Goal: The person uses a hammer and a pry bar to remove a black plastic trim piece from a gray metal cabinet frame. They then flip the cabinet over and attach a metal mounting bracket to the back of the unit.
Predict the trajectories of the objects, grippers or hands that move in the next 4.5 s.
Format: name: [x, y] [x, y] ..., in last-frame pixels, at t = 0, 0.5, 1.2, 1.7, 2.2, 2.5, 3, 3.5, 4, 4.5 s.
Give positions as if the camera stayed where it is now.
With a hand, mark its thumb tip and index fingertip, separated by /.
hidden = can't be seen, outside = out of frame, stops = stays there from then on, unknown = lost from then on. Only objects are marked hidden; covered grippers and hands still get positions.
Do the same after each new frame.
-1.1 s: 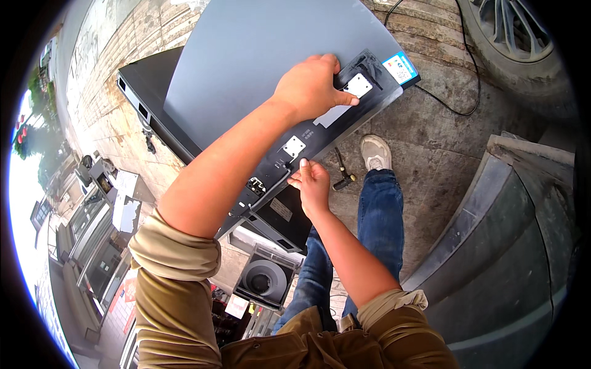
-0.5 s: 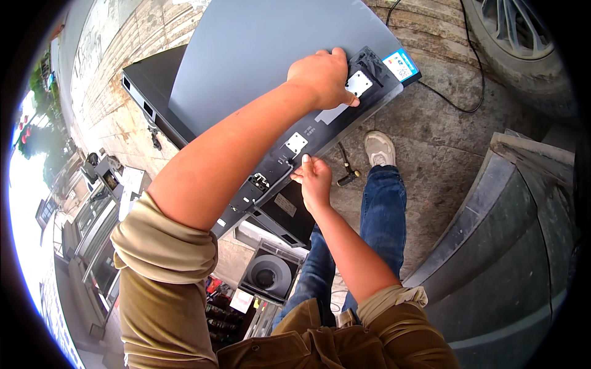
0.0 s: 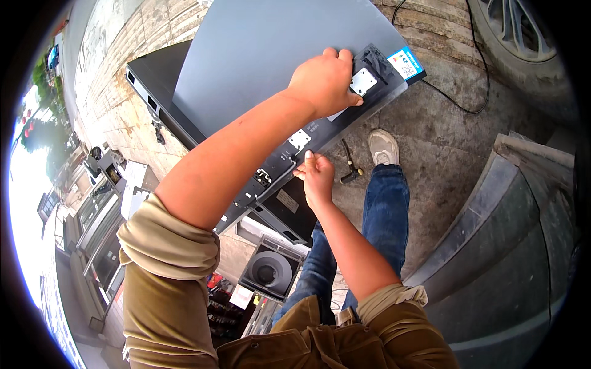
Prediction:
long black trim panel with metal brackets: [248, 195] [252, 191] [246, 184] [246, 191] [247, 190] [247, 190] [244, 193] [262, 183] [193, 272] [162, 304]
left hand: [357, 102]/[338, 65] [358, 102]/[341, 71] [358, 110]/[335, 81] [358, 103]/[345, 93] [356, 101]/[340, 81] [358, 101]/[343, 84] [279, 206]/[249, 179] [246, 214]/[223, 197] [228, 279]/[200, 261] [211, 302]/[188, 289]
right hand: [307, 151]/[300, 159] [309, 150]/[301, 159] [304, 154]/[301, 159] [304, 156]/[302, 158] [302, 157]/[301, 159] [306, 156]/[306, 153] [320, 146]/[314, 152] [335, 135]/[330, 127] [116, 289]/[122, 225] [113, 337]/[106, 307]

